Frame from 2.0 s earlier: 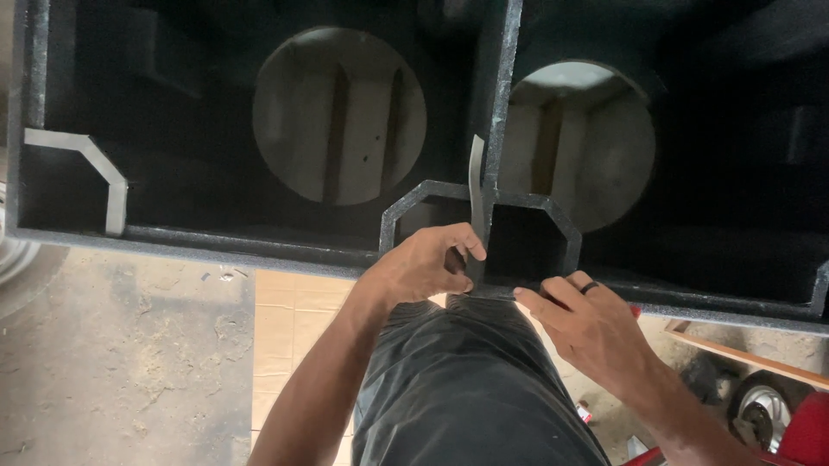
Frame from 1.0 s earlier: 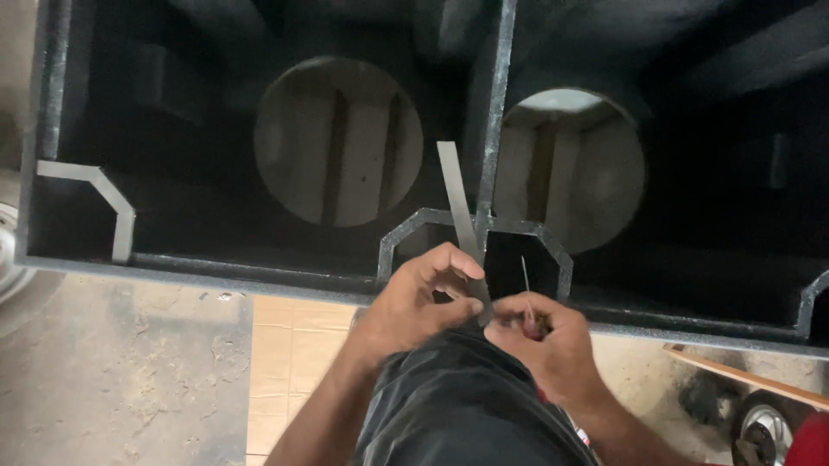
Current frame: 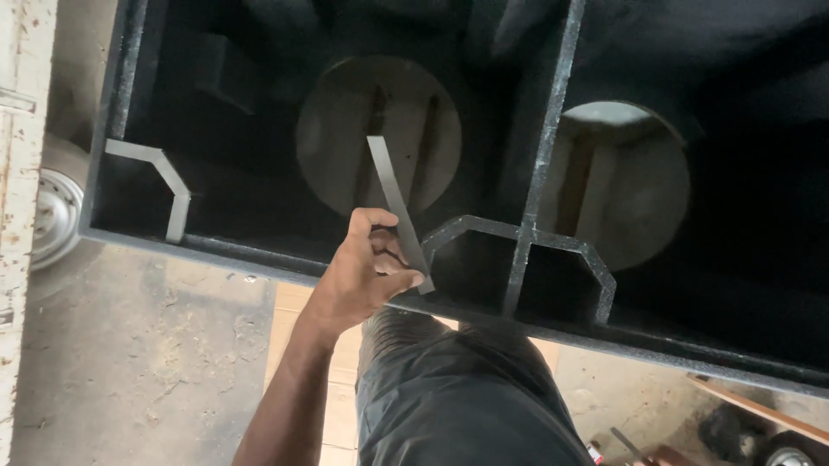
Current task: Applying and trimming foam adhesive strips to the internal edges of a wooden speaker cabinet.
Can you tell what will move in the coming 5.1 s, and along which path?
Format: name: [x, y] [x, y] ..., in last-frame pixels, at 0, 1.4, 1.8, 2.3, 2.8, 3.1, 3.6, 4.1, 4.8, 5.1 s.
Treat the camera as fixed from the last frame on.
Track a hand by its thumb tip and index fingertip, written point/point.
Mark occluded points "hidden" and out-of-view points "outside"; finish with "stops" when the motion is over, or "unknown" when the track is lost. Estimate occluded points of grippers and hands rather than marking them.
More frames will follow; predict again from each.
short gray foam strip: [400, 214] [457, 211] [450, 220] [448, 220] [445, 221] [448, 217] [450, 216] [447, 215] [434, 214] [434, 210]
red utility knife: hidden [467, 245] [461, 253] [460, 252] [465, 254] [467, 253] [465, 253] [466, 252] [469, 200] [468, 200]
left hand: [417, 278]/[398, 220] [402, 342]/[398, 342] [399, 351]/[396, 355] [399, 333]/[392, 328] [422, 293]/[407, 295] [419, 291]/[411, 297] [425, 288]/[410, 293] [417, 280]/[404, 282] [418, 281]/[407, 287] [424, 271]/[406, 273]
right hand: [623, 446]/[634, 444] [437, 258]/[452, 259] [433, 267]/[450, 264] [435, 270]/[455, 267] [440, 271]/[446, 257] [441, 271]/[448, 254] [440, 270]/[445, 254] [441, 269]/[446, 256] [446, 217]/[445, 192] [446, 220]/[444, 199]

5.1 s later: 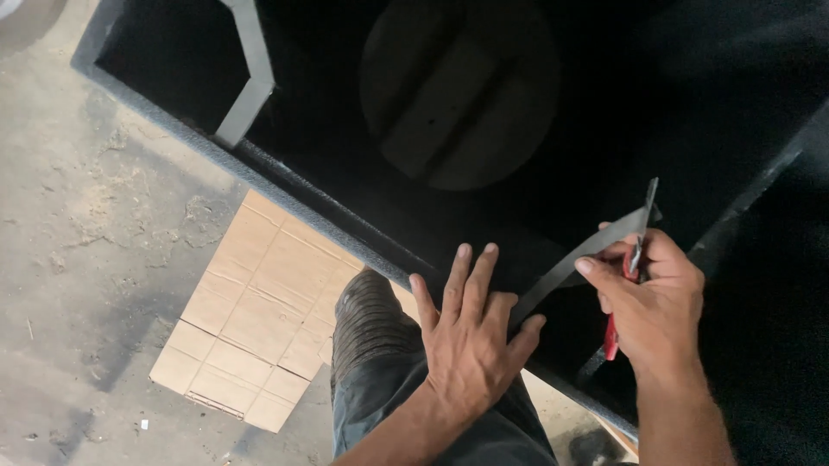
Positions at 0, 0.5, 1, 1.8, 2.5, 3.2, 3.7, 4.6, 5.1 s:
short gray foam strip: [579, 256] [593, 247] [580, 258] [588, 257] [588, 256] [625, 281] [605, 295] [598, 277] [597, 276]
red utility knife: [631, 268] [629, 269] [668, 315] [617, 336] [616, 326] [668, 320] [638, 335] [641, 315] [638, 312]
left hand: [536, 320]/[509, 310] [550, 301]/[531, 294] [574, 269]/[569, 253] [585, 265]/[588, 263] [583, 260]/[580, 258] [581, 290]/[601, 296] [554, 308]/[546, 287] [543, 293]/[529, 286] [545, 297]/[532, 285]
right hand: [584, 272]/[596, 249] [583, 267]/[596, 249] [628, 324]/[654, 299] [598, 323]/[586, 311] [598, 313]/[582, 306] [625, 292]/[638, 293] [592, 310]/[608, 317] [599, 289]/[609, 291] [596, 291]/[607, 291]

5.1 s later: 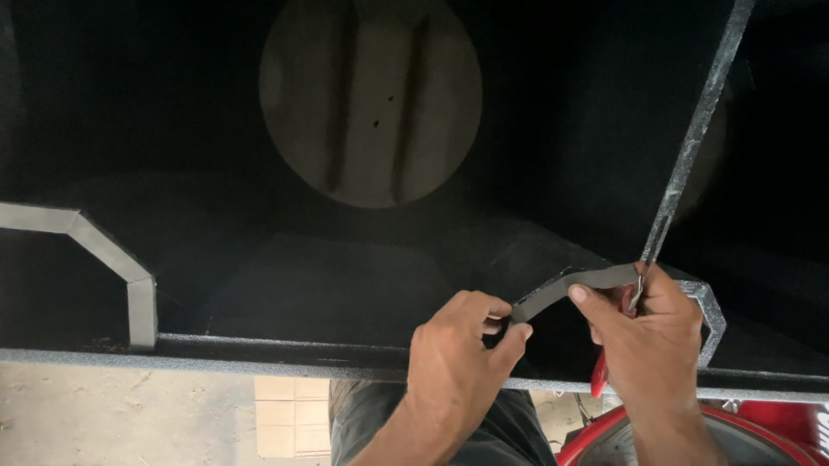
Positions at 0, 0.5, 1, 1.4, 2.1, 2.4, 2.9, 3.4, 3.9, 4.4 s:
red utility knife: [628, 302] [637, 305] [632, 299] [629, 299] [625, 294] [643, 320] [594, 369] [587, 368] [570, 355] [574, 358]
left hand: [526, 329]/[509, 318] [525, 319]/[515, 311] [526, 317]/[517, 306] [527, 316]/[525, 299] [539, 299]/[517, 293] [535, 329]/[503, 324] [520, 321]/[503, 328] [513, 319]/[504, 335] [512, 317]/[507, 338] [514, 322]/[512, 335]
right hand: [577, 293]/[588, 289] [587, 295]/[594, 289] [586, 288]/[589, 295] [582, 286]/[587, 290] [581, 284]/[604, 273] [601, 333]/[631, 293] [590, 395]/[586, 337] [587, 389]/[576, 340] [574, 383]/[561, 334] [573, 378]/[560, 337]

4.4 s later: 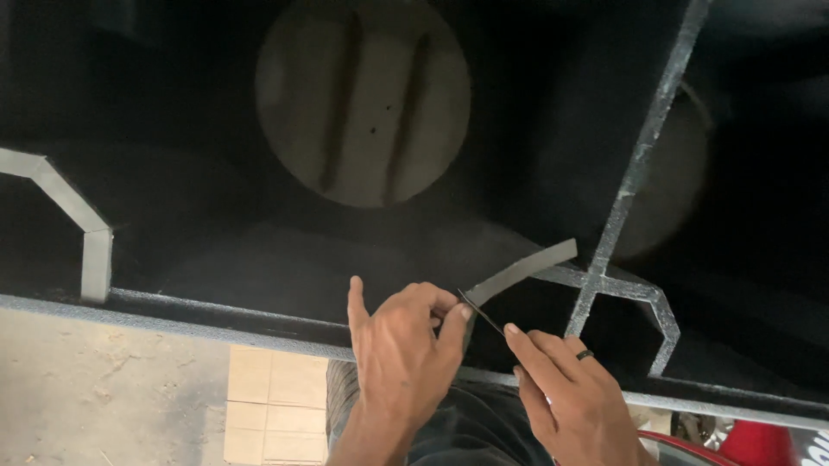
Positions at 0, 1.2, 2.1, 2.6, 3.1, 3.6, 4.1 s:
short gray foam strip: [521, 269] [547, 264] [564, 261] [570, 262] [564, 259] [554, 260] [503, 287]
red utility knife: [521, 352] [496, 302] [515, 282] [525, 291] [510, 291] [492, 292] [516, 289]
left hand: [459, 307]/[458, 321] [312, 433]/[305, 420] [472, 291]/[457, 296] [473, 335]/[467, 335] [413, 387]/[399, 389] [408, 390]/[394, 391] [427, 362]/[432, 341]
right hand: [518, 372]/[508, 330] [469, 313]/[509, 321] [491, 293]/[513, 315] [501, 302]/[517, 320] [480, 300]/[527, 319] [476, 301]/[516, 316] [496, 325]/[496, 262]

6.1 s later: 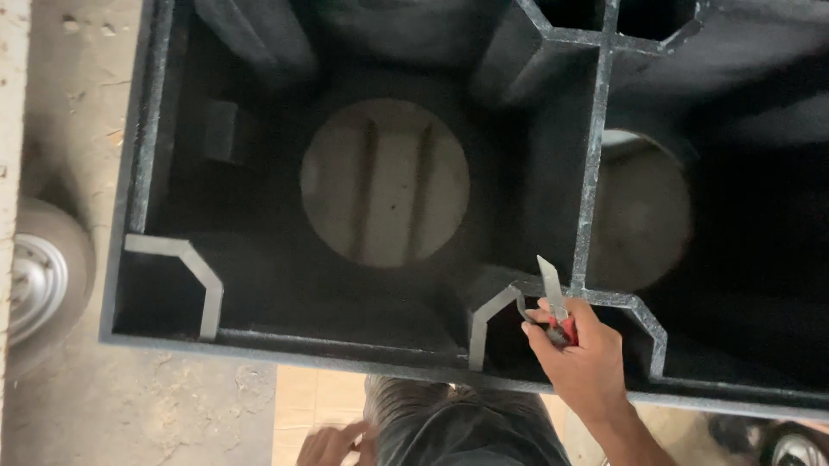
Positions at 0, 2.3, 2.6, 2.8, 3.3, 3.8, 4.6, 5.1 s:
short gray foam strip: [513, 294] hidden [498, 273] stops
red utility knife: [562, 320] hidden [198, 351] [167, 382] outside [108, 427] [264, 373] [267, 391]
gray foam sheet: hidden outside [177, 125] [134, 205] [91, 271] [48, 254] [113, 254] [156, 264]
long gray foam strip: hidden hidden hidden hidden hidden hidden outside [104, 359]
left hand: [371, 435]/[371, 429] outside [106, 266]/[108, 238] [132, 367]/[142, 347] [100, 419]/[91, 439] [61, 394]/[44, 427] outside [104, 383]/[112, 386]

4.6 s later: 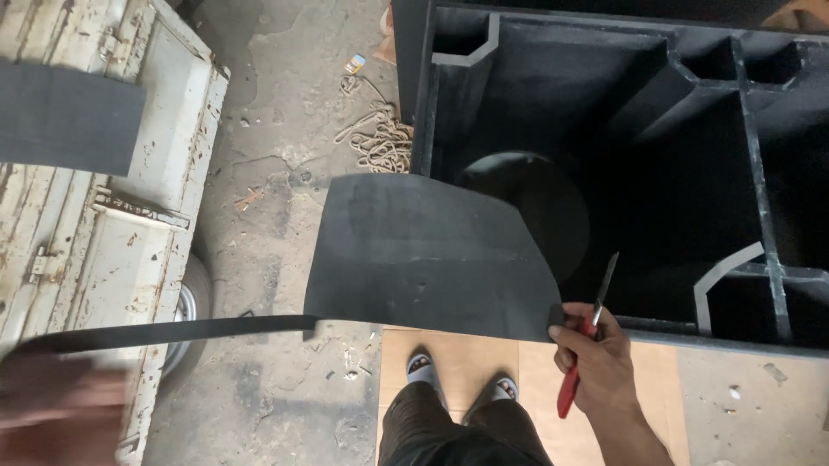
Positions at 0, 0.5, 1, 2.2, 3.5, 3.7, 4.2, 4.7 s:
short gray foam strip: [727, 264] [727, 264] [727, 264] [727, 264] [727, 264] [727, 264] [735, 280] [720, 264]
red utility knife: [586, 339] [558, 369] [764, 444] outside outside outside outside outside
gray foam sheet: [425, 259] [442, 271] [455, 266] stops
long gray foam strip: [162, 333] [482, 322] [706, 314] outside outside outside hidden hidden
left hand: [103, 398]/[106, 346] [320, 403]/[327, 406] [581, 440]/[596, 414] outside outside outside [765, 264]/[786, 256] [754, 256]/[724, 237]
right hand: [550, 328]/[562, 310] [532, 366]/[544, 355] [697, 441]/[712, 412] outside outside outside outside outside

